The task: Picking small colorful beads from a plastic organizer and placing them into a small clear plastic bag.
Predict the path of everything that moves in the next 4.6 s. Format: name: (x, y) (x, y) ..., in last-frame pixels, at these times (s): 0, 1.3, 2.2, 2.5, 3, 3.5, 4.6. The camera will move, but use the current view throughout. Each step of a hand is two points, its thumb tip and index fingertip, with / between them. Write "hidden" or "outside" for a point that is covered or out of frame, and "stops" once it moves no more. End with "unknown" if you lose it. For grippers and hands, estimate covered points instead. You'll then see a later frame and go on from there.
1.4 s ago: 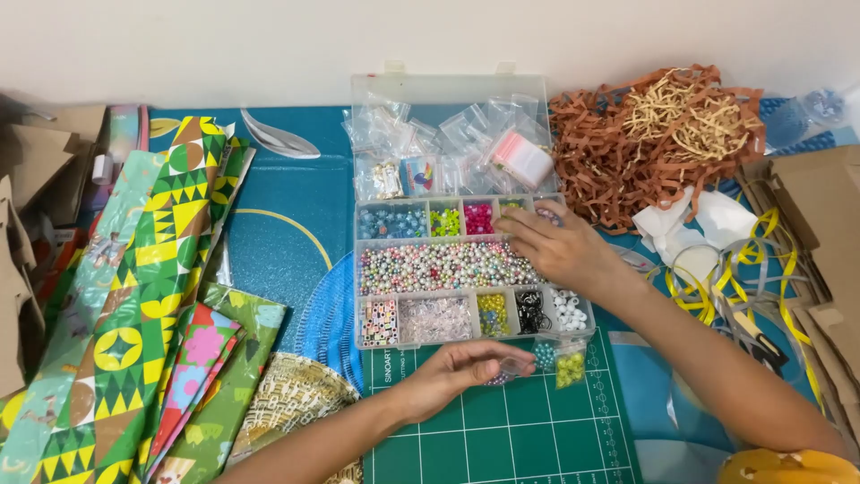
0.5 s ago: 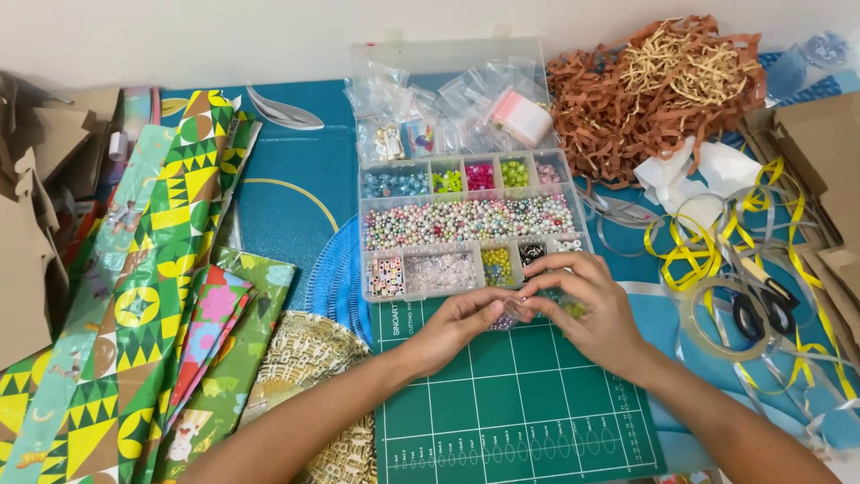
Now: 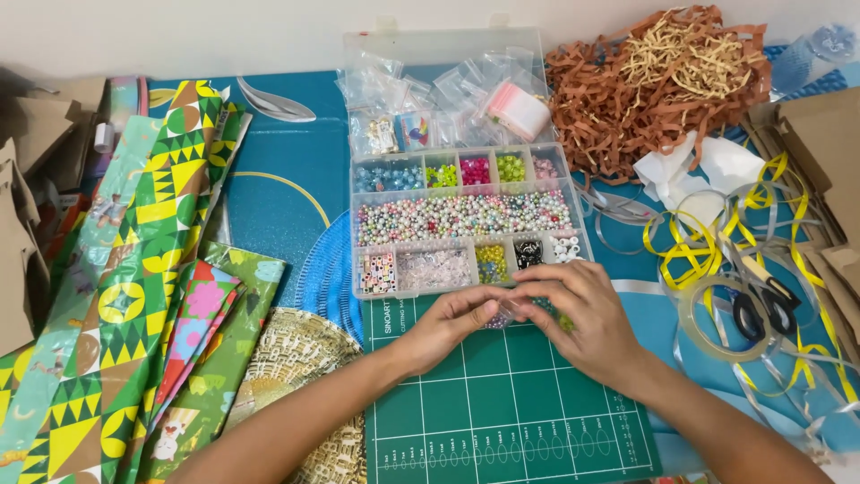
small clear bag of purple beads: (500, 313) (514, 349) (510, 337) (511, 335) (509, 333) (506, 333) (500, 331)
left hand: (501, 300)/(522, 293) (507, 329)/(534, 321) (508, 339)/(533, 328) (507, 329)/(534, 323) (510, 326)/(540, 317) (506, 325)/(536, 319) (502, 320)/(533, 315)
right hand: (522, 304)/(513, 292) (524, 345)/(518, 336) (513, 372)/(506, 342) (538, 326)/(535, 319) (567, 247)/(555, 247) (463, 237)/(452, 237) (449, 237)/(438, 232)

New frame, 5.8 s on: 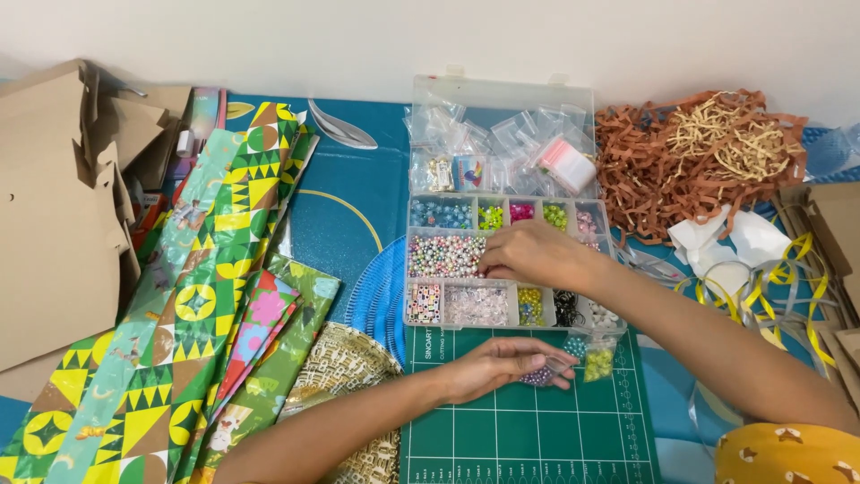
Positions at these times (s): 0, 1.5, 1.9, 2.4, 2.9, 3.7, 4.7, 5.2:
left hand: (544, 362)/(573, 360) (542, 354)/(556, 339) (547, 351)/(569, 344) stops
right hand: (487, 276)/(479, 271) (558, 357)/(546, 348) (597, 271)/(595, 268) (599, 246)/(591, 243) (567, 254)/(559, 256) (597, 272)/(579, 262) (598, 262)/(589, 276) (579, 266)/(573, 262)

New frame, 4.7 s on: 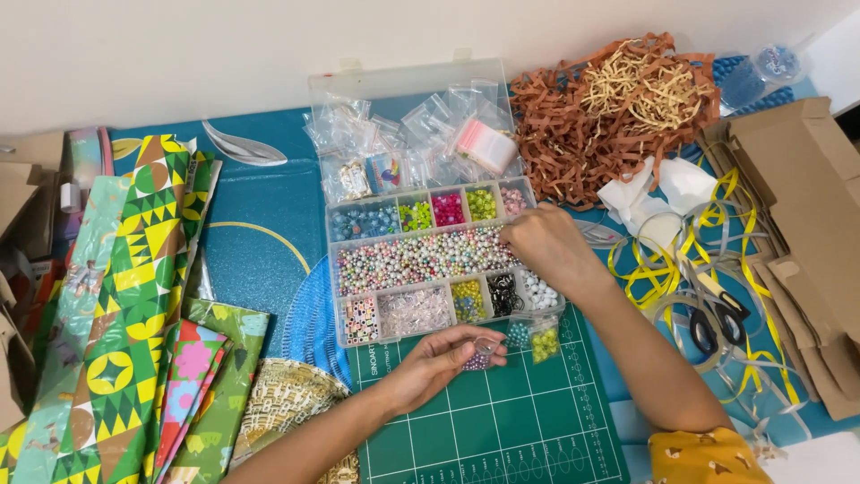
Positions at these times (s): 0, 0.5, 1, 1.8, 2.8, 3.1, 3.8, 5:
right hand: (531, 240)/(524, 256) (512, 247)/(507, 244) (512, 247)/(503, 243) (519, 250)/(509, 244) (503, 255)/(498, 249) (503, 258)/(499, 253) (512, 300)/(499, 297) (512, 236)/(510, 231)

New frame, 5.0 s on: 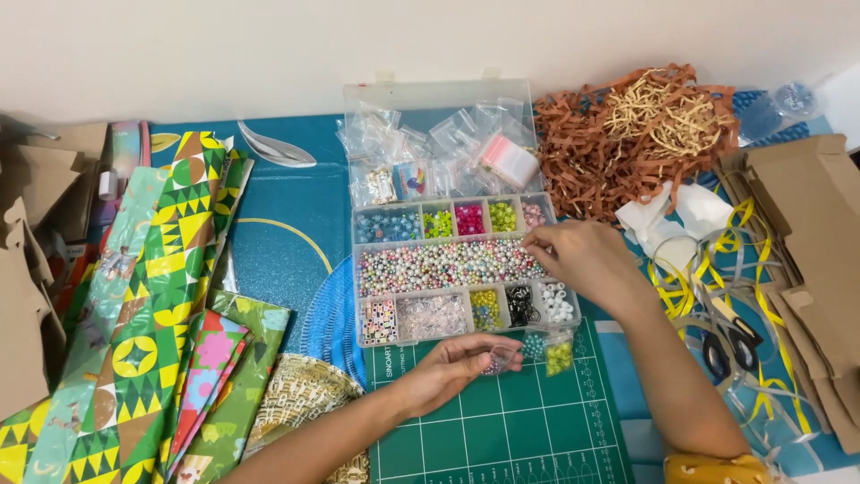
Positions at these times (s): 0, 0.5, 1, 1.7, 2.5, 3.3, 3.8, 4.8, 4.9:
right hand: (531, 249)/(529, 244) (530, 251)/(522, 244) (530, 257)/(529, 256) (525, 263)/(511, 252) (526, 254)/(525, 265) (521, 267)/(512, 258) (520, 258)/(529, 266) (518, 359)/(503, 344) (516, 356)/(506, 344)

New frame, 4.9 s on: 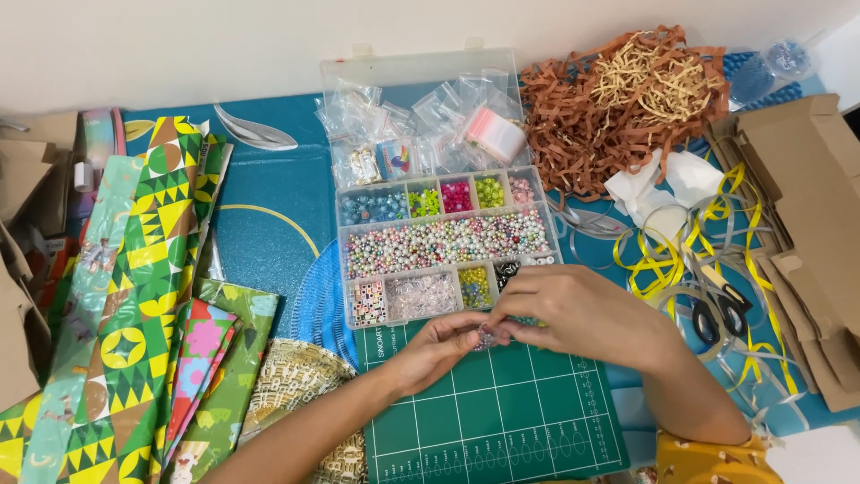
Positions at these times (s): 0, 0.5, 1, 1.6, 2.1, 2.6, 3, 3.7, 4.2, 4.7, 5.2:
right hand: (503, 333)/(493, 322) (495, 340)/(483, 323) (498, 333)/(484, 330) (495, 336)/(484, 332) (512, 305)/(501, 306) (516, 235)/(508, 230) (528, 222)/(519, 222) (518, 221)/(514, 215) (415, 245)/(395, 242) (366, 251)/(351, 248) (364, 236)/(355, 244)

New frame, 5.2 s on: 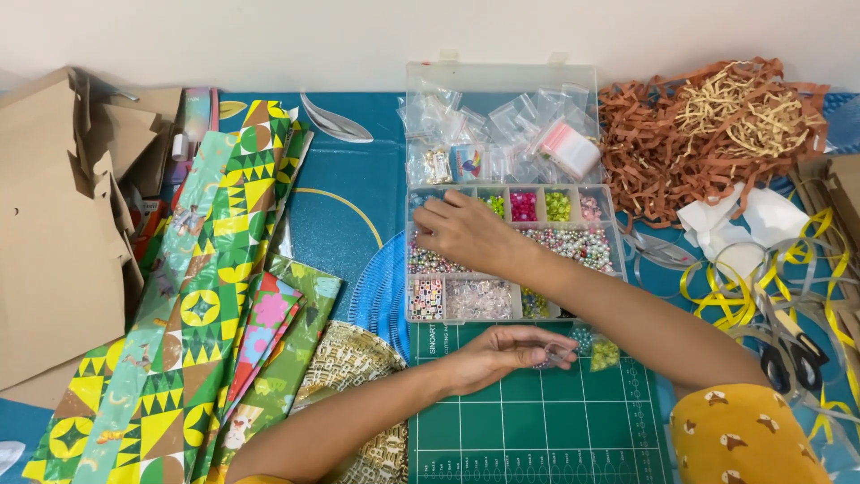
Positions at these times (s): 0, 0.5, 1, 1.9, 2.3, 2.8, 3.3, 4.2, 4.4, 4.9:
left hand: (546, 357)/(572, 344) (545, 357)/(573, 344) (544, 343)/(568, 333) (555, 360)/(571, 338) (540, 340)/(562, 340) (548, 343)/(574, 336) stops
right hand: (432, 233)/(422, 239) (418, 227)/(423, 238) (538, 269)/(538, 264) (562, 335)/(563, 330) (557, 354)/(554, 350) (557, 250)/(552, 247) (553, 253)/(540, 250) (580, 237)/(578, 232) (558, 243)/(558, 242) (562, 243)/(556, 238)

